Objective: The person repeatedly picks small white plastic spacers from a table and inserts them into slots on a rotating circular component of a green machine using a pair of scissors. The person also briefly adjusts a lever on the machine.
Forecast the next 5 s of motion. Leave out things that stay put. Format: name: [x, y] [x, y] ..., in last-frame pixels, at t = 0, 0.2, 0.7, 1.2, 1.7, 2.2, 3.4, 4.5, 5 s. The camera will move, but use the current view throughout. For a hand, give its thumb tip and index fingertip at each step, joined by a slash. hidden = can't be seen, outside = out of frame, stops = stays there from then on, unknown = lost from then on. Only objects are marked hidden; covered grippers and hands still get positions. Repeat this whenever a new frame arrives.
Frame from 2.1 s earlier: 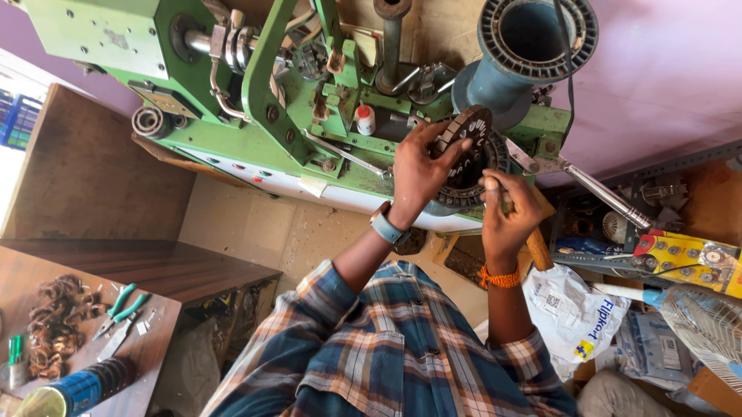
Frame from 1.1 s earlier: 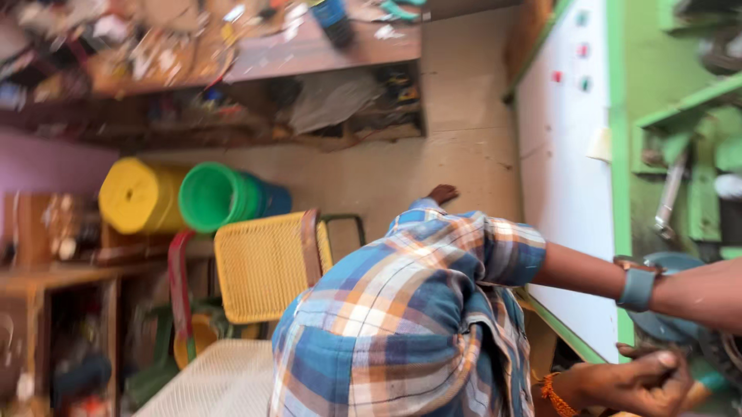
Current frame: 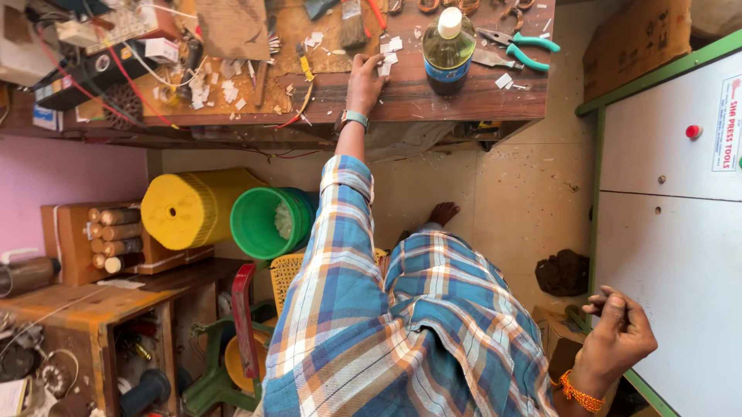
small white plastic spacer: [384, 70] [390, 69] [396, 64] [422, 95] [515, 209] [629, 347] hidden outside outside
left hand: [392, 70]/[386, 43] [392, 71]/[385, 60] [395, 61]/[390, 55] [424, 120]/[423, 93] [499, 183]/[516, 186] [624, 345]/[645, 351] [727, 416]/[739, 414] outside outside
right hand: [616, 296]/[604, 294] [620, 303]/[605, 300] [643, 300]/[624, 303] [658, 335]/[640, 329] [617, 308]/[606, 298] [620, 314]/[611, 308] outside outside outside/[596, 416]

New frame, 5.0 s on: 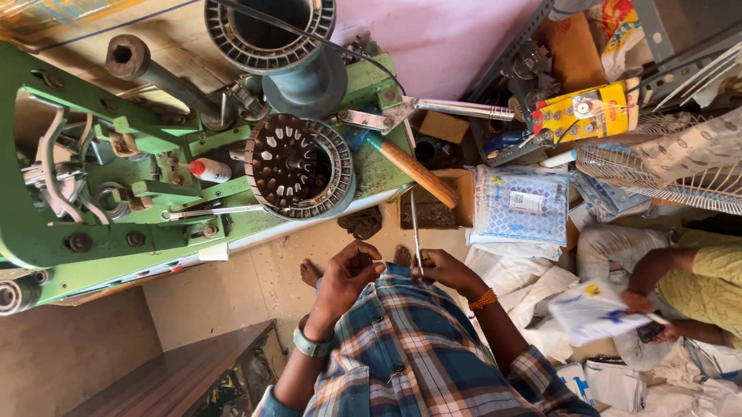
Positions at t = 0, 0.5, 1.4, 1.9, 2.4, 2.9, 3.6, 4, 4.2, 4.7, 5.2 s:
steel scissors: [416, 241] [474, 246] [435, 236] [473, 239] [682, 352] [555, 230] [668, 270] [680, 272] outside [495, 263] [458, 261]
small white plastic spacer: [379, 265] [381, 264] [405, 269] [405, 266] [413, 266] [406, 261] hidden hidden hidden hidden hidden
left hand: [381, 265]/[377, 258] [384, 263]/[378, 256] [406, 274]/[404, 266] [404, 268]/[400, 260] [414, 270]/[411, 262] [408, 266]/[406, 259] [399, 263]/[398, 256] [403, 261]/[401, 254] [395, 263]/[393, 256] [385, 256]/[386, 247] [384, 242]/[374, 238]
right hand: [410, 271]/[414, 270] [454, 256]/[459, 252] [435, 263]/[435, 250] [465, 249]/[467, 232] [607, 305]/[640, 301] [505, 218]/[543, 201] [603, 243]/[680, 239] [610, 256]/[692, 237] [695, 335]/outside [452, 276]/[476, 210] [451, 286]/[441, 239]

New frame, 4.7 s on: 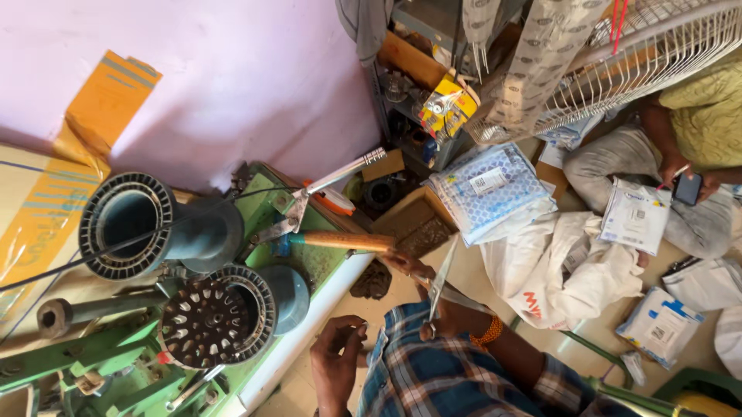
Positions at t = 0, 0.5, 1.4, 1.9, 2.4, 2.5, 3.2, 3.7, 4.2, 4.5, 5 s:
steel scissors: [441, 287] [406, 310] [349, 347] [347, 347] [343, 343] [341, 343] [362, 341] [383, 313] [340, 258] [320, 254] [310, 257]
small white plastic spacer: hidden hidden [310, 335] [308, 335] [304, 330] [303, 328] [318, 341] [333, 321] [336, 339] [336, 342] [344, 341]
left hand: [361, 332]/[358, 324] [341, 329]/[332, 330] [304, 337]/[306, 321] [302, 338]/[304, 323] [299, 333]/[301, 318] [299, 332]/[301, 316] [314, 344]/[319, 333] [324, 329]/[325, 319] [336, 341]/[334, 330] [338, 348]/[326, 334] [344, 344]/[341, 345]
right hand: [411, 323]/[398, 252] [410, 336]/[381, 297] [407, 376]/[383, 365] [406, 376]/[382, 367] [407, 369]/[378, 364] [402, 369]/[375, 364] [427, 365]/[413, 355] [431, 319]/[423, 321] [363, 260]/[357, 245] [339, 250]/[340, 246] [418, 247]/[404, 253]

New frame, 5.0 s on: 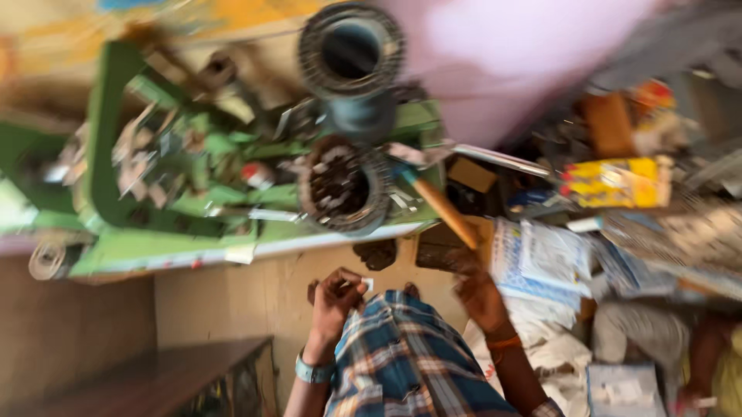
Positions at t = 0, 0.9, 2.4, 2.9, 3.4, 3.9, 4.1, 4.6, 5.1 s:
round slotted motor stator: [334, 180] [334, 180] [334, 180] [334, 180] [334, 180] [332, 166] stops
small white plastic spacer: [368, 284] [376, 303] [371, 337] [371, 316] [390, 252] [325, 159] [327, 156] [331, 152] hidden
left hand: [366, 286]/[362, 285] [372, 304]/[367, 308] [366, 337]/[361, 336] [367, 318]/[363, 321] [351, 258]/[358, 254] [325, 185]/[305, 154] [326, 174]/[308, 142] [328, 175]/[306, 143] [334, 168]/[326, 138]
right hand: [478, 266]/[461, 260] [375, 306]/[377, 292] [375, 332]/[375, 326] [375, 326]/[380, 310] [398, 254]/[402, 254] [329, 155]/[333, 154] [334, 152]/[336, 150] [335, 152]/[338, 146] [496, 248]/[460, 231]

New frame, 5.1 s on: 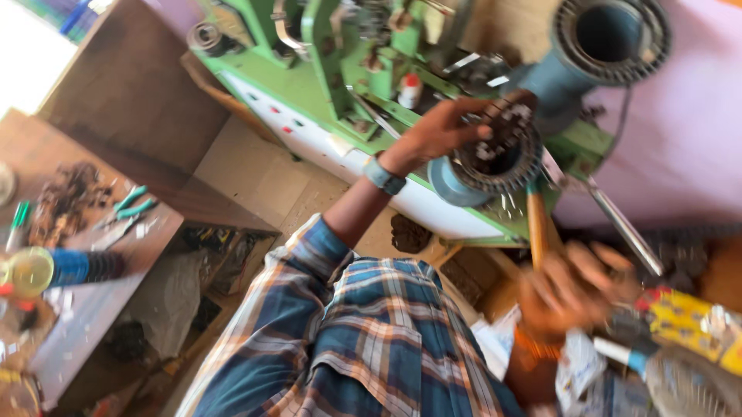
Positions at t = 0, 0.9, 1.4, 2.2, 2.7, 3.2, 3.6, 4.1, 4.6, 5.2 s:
round slotted motor stator: [501, 127] hidden hidden hidden hidden [487, 135] stops
steel scissors: [504, 205] [504, 205] [504, 205] [504, 205] [504, 205] [504, 205] [500, 219] [487, 279] [411, 248] [404, 237]
small white plastic spacer: hidden hidden [64, 289] hidden hidden hidden [374, 222] [408, 211] [420, 216] [409, 205]
left hand: [493, 133]/[503, 103] [87, 341]/[82, 339] [82, 297]/[67, 290] [249, 261]/[246, 255] [352, 223]/[356, 216] [375, 241]/[380, 242] [373, 218]/[378, 211] [404, 208]/[402, 201] [419, 211]/[432, 202] [407, 200]/[416, 201]
right hand: [611, 296]/[588, 259] [339, 202]/[343, 214] [284, 277]/[284, 283] [327, 222]/[328, 230] [386, 201]/[391, 204] [512, 250]/[506, 252] [498, 230]/[515, 216] [462, 296]/[462, 284] [391, 302]/[380, 260] [382, 291]/[380, 264]

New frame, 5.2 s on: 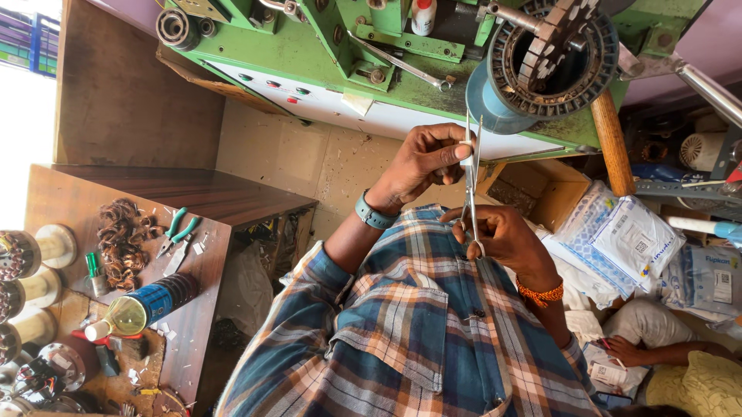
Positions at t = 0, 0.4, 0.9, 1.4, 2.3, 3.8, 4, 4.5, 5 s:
round slotted motor stator: [556, 41] [556, 41] [556, 41] [556, 41] [556, 41] [556, 41] [562, 18] stops
steel scissors: [472, 192] [469, 199] [527, 199] [556, 141] [564, 128] [564, 128] [564, 128] [564, 128] hidden
small white plastic spacer: [466, 154] [460, 164] [448, 150] [435, 179] [466, 163] [560, 114] [568, 35] [566, 15] [565, 10]
left hand: [464, 149]/[473, 147] [458, 158]/[463, 162] [441, 144]/[443, 142] [429, 178]/[431, 170] [458, 167]/[459, 163] [517, 111]/[514, 96] [547, 61]/outside [548, 47]/outside [547, 43]/outside
right hand: [460, 254]/[445, 222] [465, 267]/[456, 245] [511, 243]/[507, 231] [547, 160]/[558, 149] [473, 168]/[482, 159] [563, 127]/[566, 123] [573, 42]/[583, 38] [575, 16]/[580, 11] [569, 24]/[584, 8]

